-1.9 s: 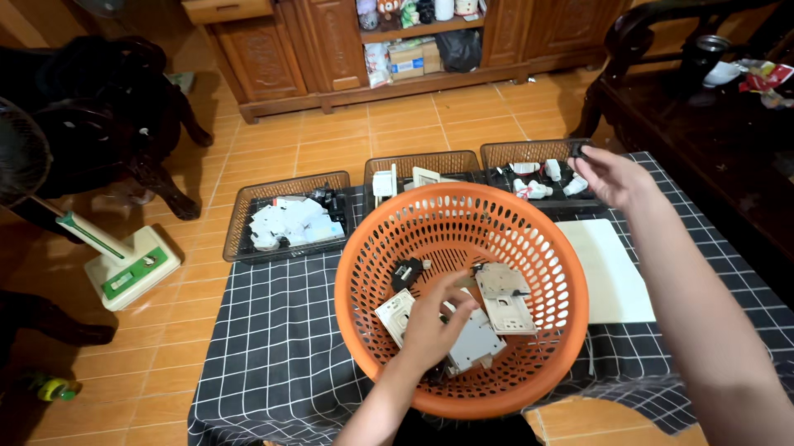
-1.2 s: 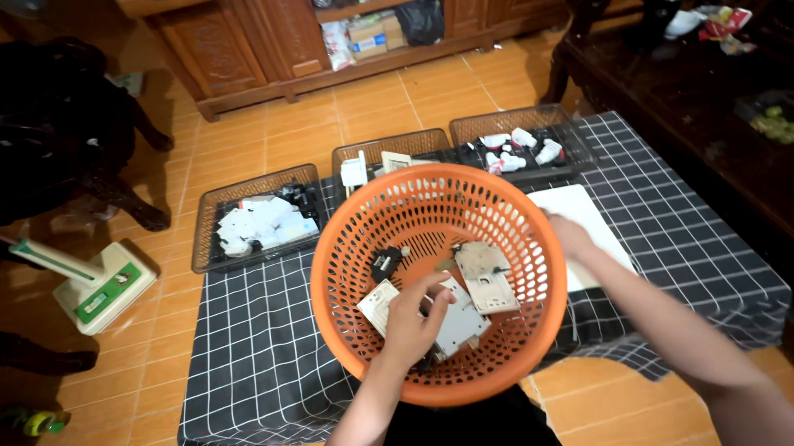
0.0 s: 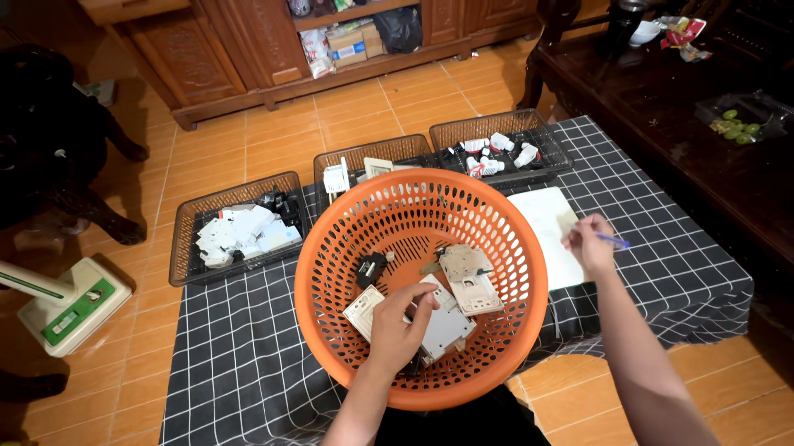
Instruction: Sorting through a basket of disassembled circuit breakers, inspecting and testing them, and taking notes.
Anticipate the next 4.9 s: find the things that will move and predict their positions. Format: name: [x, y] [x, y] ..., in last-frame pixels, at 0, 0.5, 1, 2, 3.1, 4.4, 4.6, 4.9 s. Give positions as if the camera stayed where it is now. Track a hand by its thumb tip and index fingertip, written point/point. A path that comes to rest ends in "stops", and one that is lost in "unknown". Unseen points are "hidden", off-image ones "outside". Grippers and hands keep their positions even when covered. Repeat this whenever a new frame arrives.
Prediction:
beige circuit breaker: [464, 263] [464, 263] [464, 263] [460, 261] [441, 261] [443, 289] stops
left hand: [429, 294]/[437, 286] [430, 295]/[439, 288] [429, 293]/[438, 287] [424, 285]/[433, 278] [411, 274]/[424, 257] [449, 286]/[437, 270] [440, 279]/[440, 266] [456, 291]/[437, 268]
right hand: [570, 223]/[572, 226] [565, 232]/[573, 238] [571, 231]/[572, 242] [466, 276]/[435, 240] [456, 290]/[457, 234] [434, 290]/[429, 274] [436, 289]/[431, 270] [439, 290]/[428, 276]

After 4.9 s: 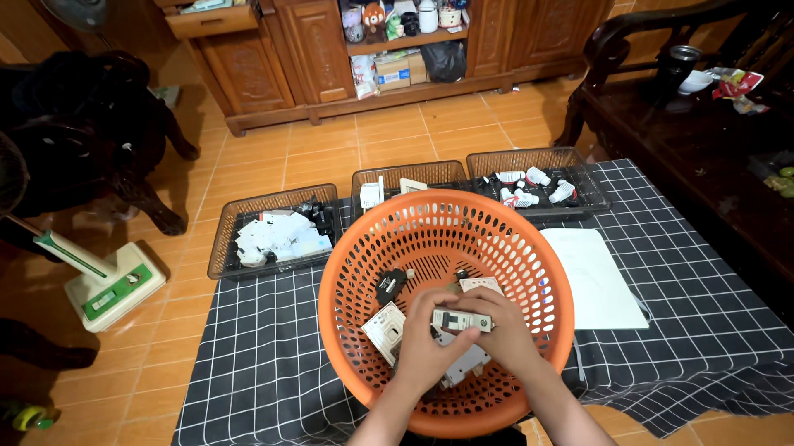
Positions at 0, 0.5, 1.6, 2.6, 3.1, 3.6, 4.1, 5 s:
beige circuit breaker: [462, 321] [469, 320] [457, 318] [459, 316] [480, 288] [457, 288] [436, 298] [440, 279]
left hand: [474, 323]/[457, 297] [447, 310]/[468, 306] [466, 319]/[459, 308] [456, 312]/[456, 310] [464, 323]/[458, 278] [432, 315]/[408, 277] [428, 339]/[407, 280] [412, 294]/[400, 264]
right hand: [456, 320]/[446, 304] [449, 323]/[452, 301] [446, 317]/[449, 302] [447, 322]/[448, 305] [462, 300]/[471, 286] [476, 327]/[484, 260] [452, 322]/[453, 270] [459, 311]/[470, 262]

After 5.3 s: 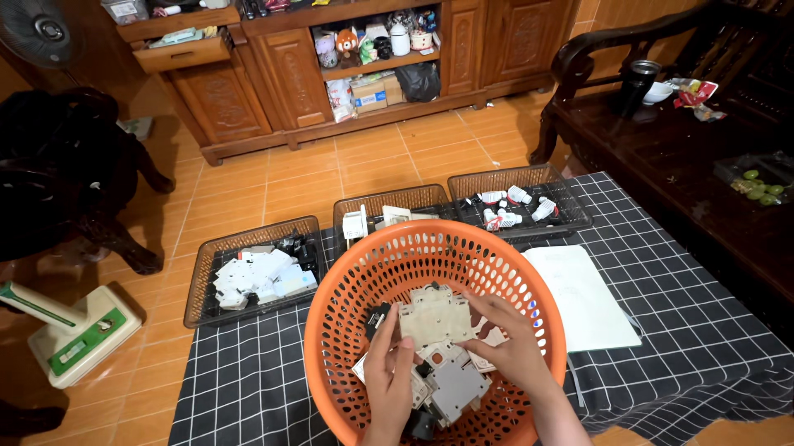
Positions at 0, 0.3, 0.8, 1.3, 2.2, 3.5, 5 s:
beige circuit breaker: [435, 317] [438, 317] [437, 310] [442, 316] [458, 320] [463, 334] [457, 336]
left hand: [409, 334]/[395, 302] [412, 343]/[396, 304] [411, 347]/[400, 300] [414, 349]/[401, 300] [436, 351]/[414, 301] [451, 359]/[417, 304] [426, 354]/[410, 304]
right hand: [455, 341]/[463, 288] [458, 340]/[465, 288] [456, 330]/[463, 282] [465, 337]/[464, 286] [470, 341]/[480, 289] [482, 357]/[493, 302] [483, 346]/[482, 296]

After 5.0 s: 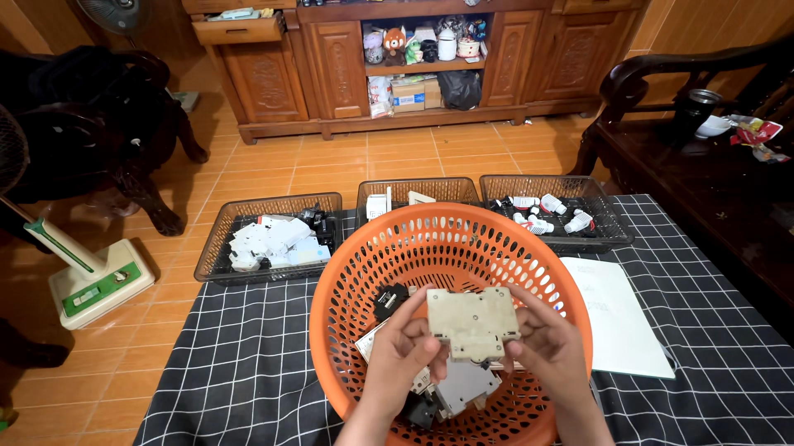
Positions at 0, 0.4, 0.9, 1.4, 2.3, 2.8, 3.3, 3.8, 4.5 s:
beige circuit breaker: [473, 323] [475, 333] [474, 330] [488, 335] [496, 339] [501, 337] [489, 329] stops
left hand: [436, 335]/[425, 284] [433, 334]/[442, 314] [441, 341]/[425, 286] [447, 355]/[441, 289] [451, 349]/[455, 312] [458, 358]/[448, 292] [448, 342]/[439, 288] [448, 341]/[440, 288] [448, 344]/[437, 297]
right hand: [501, 339]/[506, 285] [491, 356]/[502, 309] [503, 350]/[516, 295] [515, 353]/[530, 284] [533, 360]/[521, 316] [527, 351]/[540, 292] [513, 348]/[527, 290] [513, 343]/[527, 288] [516, 349]/[521, 290]

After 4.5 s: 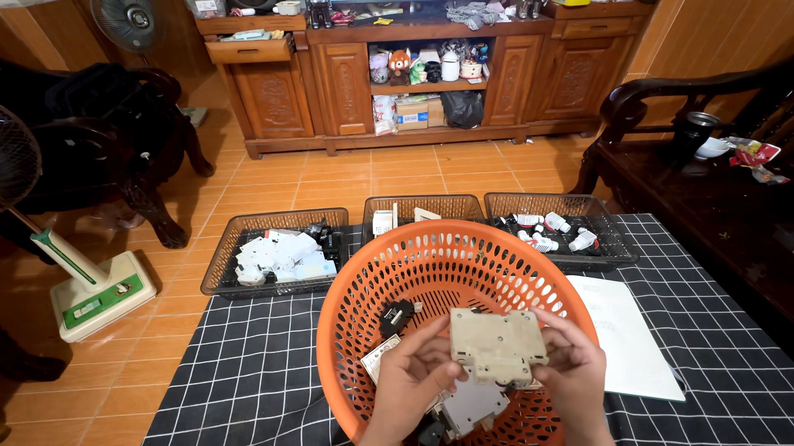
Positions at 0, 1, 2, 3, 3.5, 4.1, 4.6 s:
beige circuit breaker: [498, 344] [480, 322] [483, 321] [487, 333] [490, 334] [487, 323] [487, 319]
left hand: [457, 361]/[445, 313] [452, 335]/[440, 326] [451, 344]/[441, 300] [450, 339]/[447, 325] [454, 342]/[449, 325] [461, 356]/[441, 303] [459, 353]/[439, 298]
right hand: [524, 367]/[528, 307] [509, 322]/[515, 343] [516, 348]/[515, 294] [524, 335]/[509, 320] [524, 333]/[510, 318] [519, 339]/[521, 296] [519, 341]/[521, 294]

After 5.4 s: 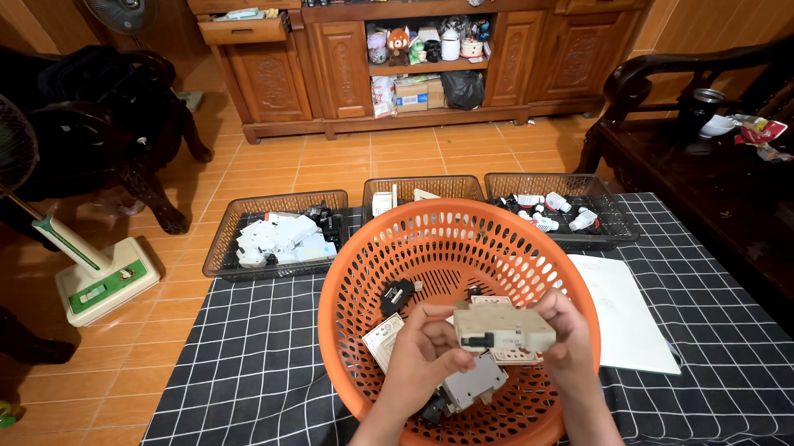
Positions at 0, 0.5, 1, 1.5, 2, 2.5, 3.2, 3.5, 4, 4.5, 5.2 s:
beige circuit breaker: [502, 328] [494, 314] [493, 302] [493, 300] [492, 299] [493, 299] [489, 300] [488, 310] [491, 332] [500, 334] [485, 320]
left hand: [468, 348]/[452, 315] [460, 332]/[452, 296] [458, 333]/[447, 281] [462, 329]/[448, 279] [461, 328]/[446, 281] [462, 329]/[447, 281] [460, 330]/[457, 295] [455, 325]/[460, 303] [443, 335]/[464, 309] [475, 356]/[469, 294] [458, 334]/[444, 279]
right hand: [551, 349]/[528, 323] [529, 331]/[520, 309] [516, 316]/[525, 273] [517, 314]/[522, 272] [516, 314]/[520, 271] [517, 313]/[519, 272] [512, 309]/[504, 289] [521, 305]/[503, 280] [503, 359]/[507, 288] [528, 345]/[519, 285] [500, 330]/[506, 279]

